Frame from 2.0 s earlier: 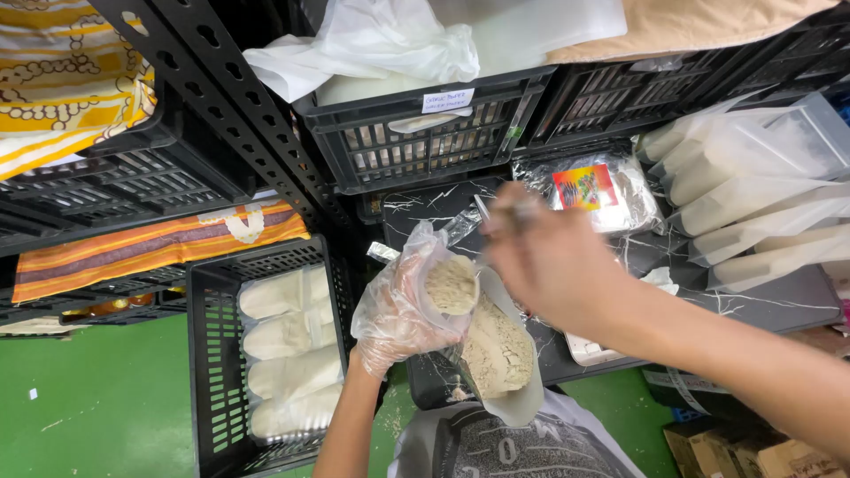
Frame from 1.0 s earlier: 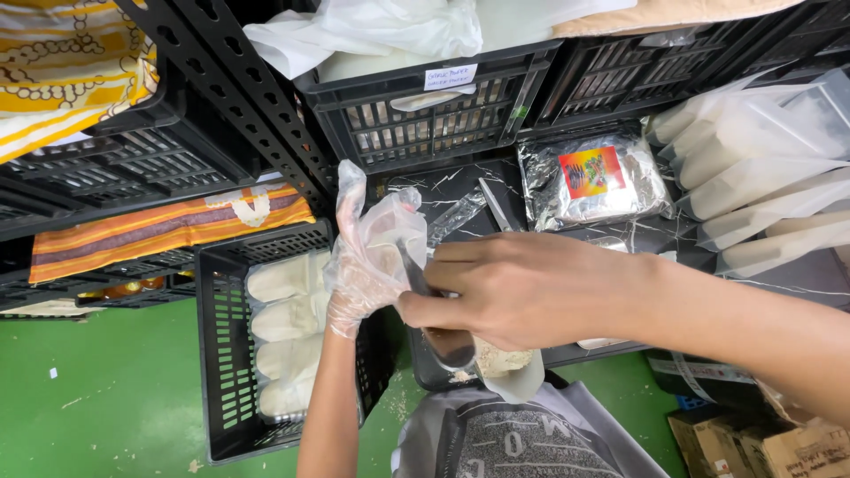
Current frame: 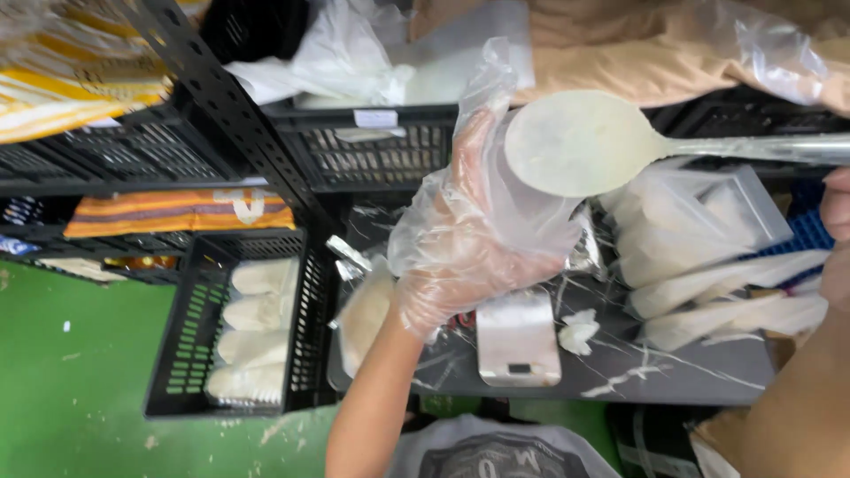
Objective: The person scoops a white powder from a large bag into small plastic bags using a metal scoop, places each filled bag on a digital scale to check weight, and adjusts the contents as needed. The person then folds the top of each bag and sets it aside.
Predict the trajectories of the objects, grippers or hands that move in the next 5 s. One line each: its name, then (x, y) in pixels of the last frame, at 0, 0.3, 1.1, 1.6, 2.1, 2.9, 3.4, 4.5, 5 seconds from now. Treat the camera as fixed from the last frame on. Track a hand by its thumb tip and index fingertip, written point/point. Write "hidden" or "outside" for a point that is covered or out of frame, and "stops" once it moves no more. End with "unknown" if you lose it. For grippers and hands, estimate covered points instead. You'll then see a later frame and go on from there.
long metal spoon: (603, 223) (720, 249) (711, 273) (630, 281) (424, 330) (412, 345) (391, 377) (518, 304) (671, 297)
small plastic pouch with powder: (531, 199) (536, 264) (538, 307) stops
left hand: (575, 235)/(513, 92) (591, 291)/(522, 221) (536, 289)/(551, 280) (461, 346)/(427, 300) (294, 357)/(307, 311) (328, 324)/(330, 294) (323, 317)/(325, 288) (285, 316)/(284, 304) (556, 370)/(474, 287)

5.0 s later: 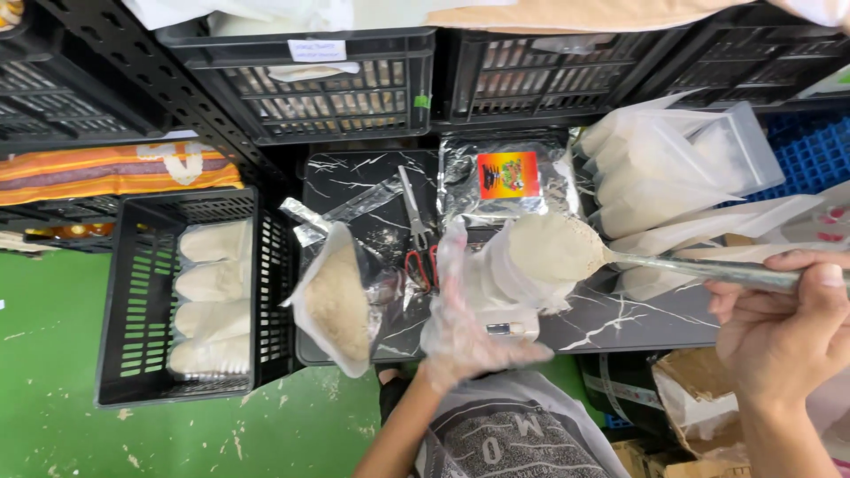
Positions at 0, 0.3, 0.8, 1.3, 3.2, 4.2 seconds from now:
long metal spoon: (664, 266) (684, 257) (682, 252) (686, 257) (657, 241) (392, 299)
small plastic pouch with powder: (511, 272) (530, 273) (522, 270) (528, 263) (523, 274) (510, 274)
left hand: (544, 357)/(450, 273) (565, 309)/(499, 219) (555, 293)/(506, 221) (563, 298)/(518, 220) (491, 254)/(519, 243) (254, 333)/(253, 284)
right hand: (821, 267)/(777, 270) (823, 245)/(778, 255) (795, 232)/(759, 246) (772, 241)/(743, 253) (729, 220)/(686, 230) (435, 303)/(419, 300)

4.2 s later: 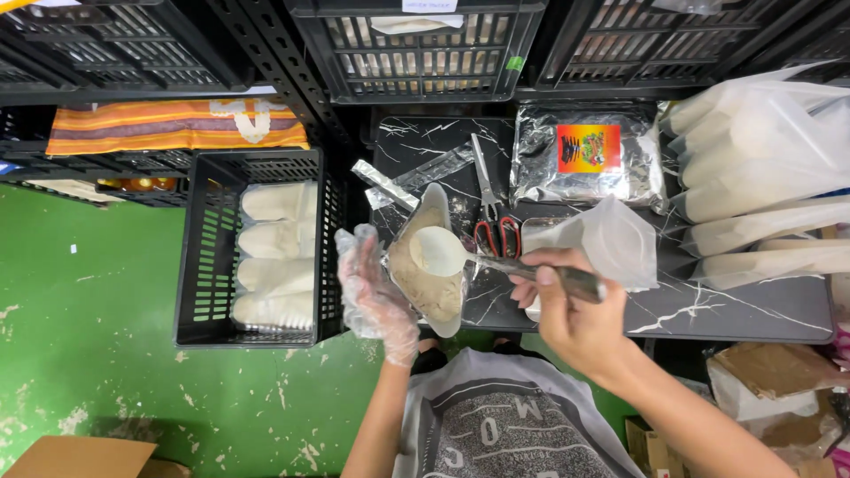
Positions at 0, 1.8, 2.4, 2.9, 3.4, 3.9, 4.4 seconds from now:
long metal spoon: (498, 263) (804, 293) (655, 308) (796, 312) (479, 270) (451, 269) (452, 271)
left hand: (354, 287)/(349, 240) (649, 337)/(567, 238) (648, 289)/(602, 205) (655, 318)/(586, 219) (398, 285)/(393, 271) (393, 262)/(381, 256) (430, 336)/(432, 316)
right hand: (546, 270)/(526, 266) outside (682, 350)/(666, 354) outside (504, 288)/(485, 270) (452, 277)/(445, 232) (522, 306)/(532, 302)

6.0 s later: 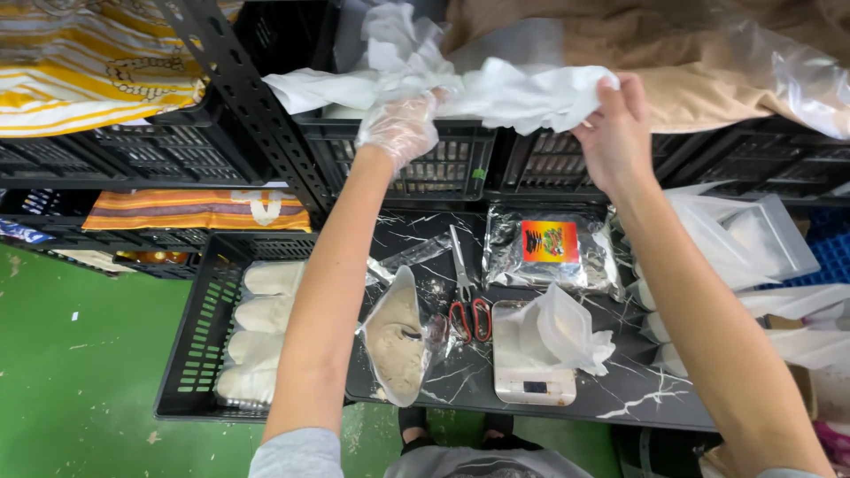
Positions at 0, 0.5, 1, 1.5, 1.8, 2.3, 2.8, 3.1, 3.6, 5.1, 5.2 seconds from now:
small plastic pouch with powder: (555, 329) (555, 329) (555, 329) (557, 335) (556, 337) (563, 333) (563, 316) (567, 319) (576, 336) (586, 335) (609, 350)
small piece of white tissue: (564, 98) (676, 180) (691, 301) (639, 300) (605, 306) (609, 316) (597, 363) (610, 379) (614, 332) (652, 364) (676, 381)
large crumpled white tissue sheet: (418, 82) (446, 113) stops
left hand: (410, 129)/(442, 89) (395, 142)/(401, 91) (524, 310)/(539, 285) (541, 297)/(529, 277) (541, 298)/(528, 271) (586, 316)/(566, 287) (578, 289)/(561, 277) (592, 296)/(574, 277) (600, 327)/(584, 300) (573, 296)/(550, 281) (601, 318)/(589, 299)
right hand: (602, 84)/(601, 92) (706, 175)/(719, 157) (696, 283)/(701, 300) (646, 302)/(643, 287) (603, 296)/(604, 273) (599, 320)/(606, 302) (580, 358)/(579, 340) (603, 370)/(577, 352) (598, 336)/(597, 289) (623, 345)/(624, 355) (641, 360)/(642, 368)

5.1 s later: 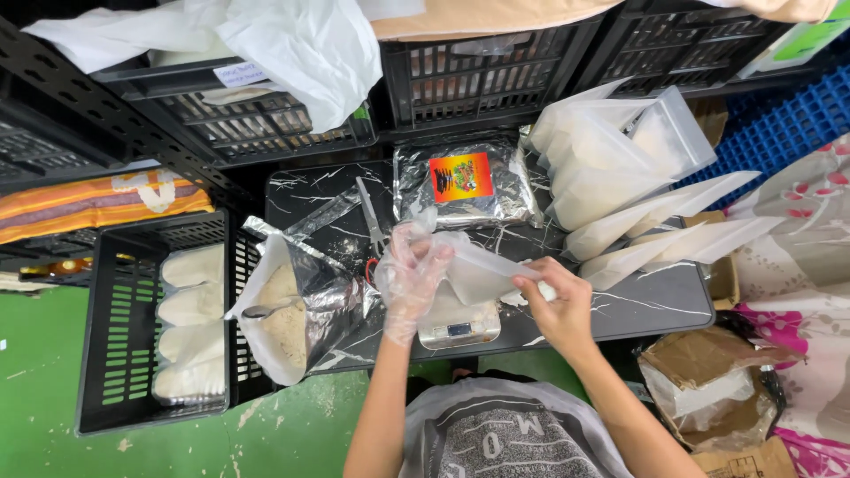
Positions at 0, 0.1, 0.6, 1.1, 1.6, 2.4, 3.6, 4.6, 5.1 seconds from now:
small plastic pouch with powder: (478, 272) (497, 285) (664, 334) (673, 293) (661, 300) stops
empty clear plastic pouch: hidden hidden outside outside outside outside (439, 163) (431, 278) (438, 280)
small piece of white tissue: (546, 289) (566, 303) (724, 349) (764, 305) (623, 66) outside hidden hidden hidden
left hand: (457, 233)/(434, 222) (481, 253)/(468, 235) (644, 326)/(663, 304) (650, 291)/(667, 273) (566, 206)/(558, 194) (425, 206)/(422, 197) (419, 168)/(373, 163) (435, 305)/(442, 273) (453, 306)/(431, 272)
right hand: (517, 275)/(520, 285) (533, 288)/(535, 296) (692, 325)/(683, 333) (734, 291)/(730, 284) (573, 60)/(567, 64) outside (509, 222)/(514, 220) (446, 277)/(473, 223) (454, 282)/(476, 221)

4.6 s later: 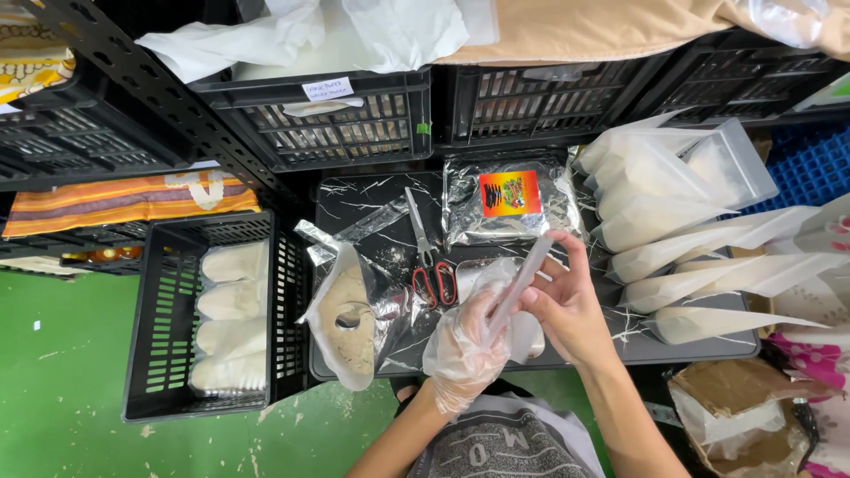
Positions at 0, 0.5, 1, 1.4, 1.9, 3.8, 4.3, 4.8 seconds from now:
empty clear plastic pouch: (515, 292) (517, 293) (520, 258) (555, 274) (558, 268) (598, 359) (590, 343) (463, 387)
left hand: (506, 317)/(516, 286) (517, 318)/(499, 284) (530, 330)/(503, 281) (538, 329)/(521, 285) (547, 323)/(535, 281) (542, 306)/(526, 271) (511, 331)/(486, 295) (565, 417)/(559, 353)
right hand: (520, 291)/(547, 240) (527, 296)/(548, 238) (526, 337)/(519, 292) (547, 337)/(541, 290) (551, 318)/(550, 320) (590, 381)/(550, 352) (620, 382)/(607, 332) (539, 382)/(519, 354)

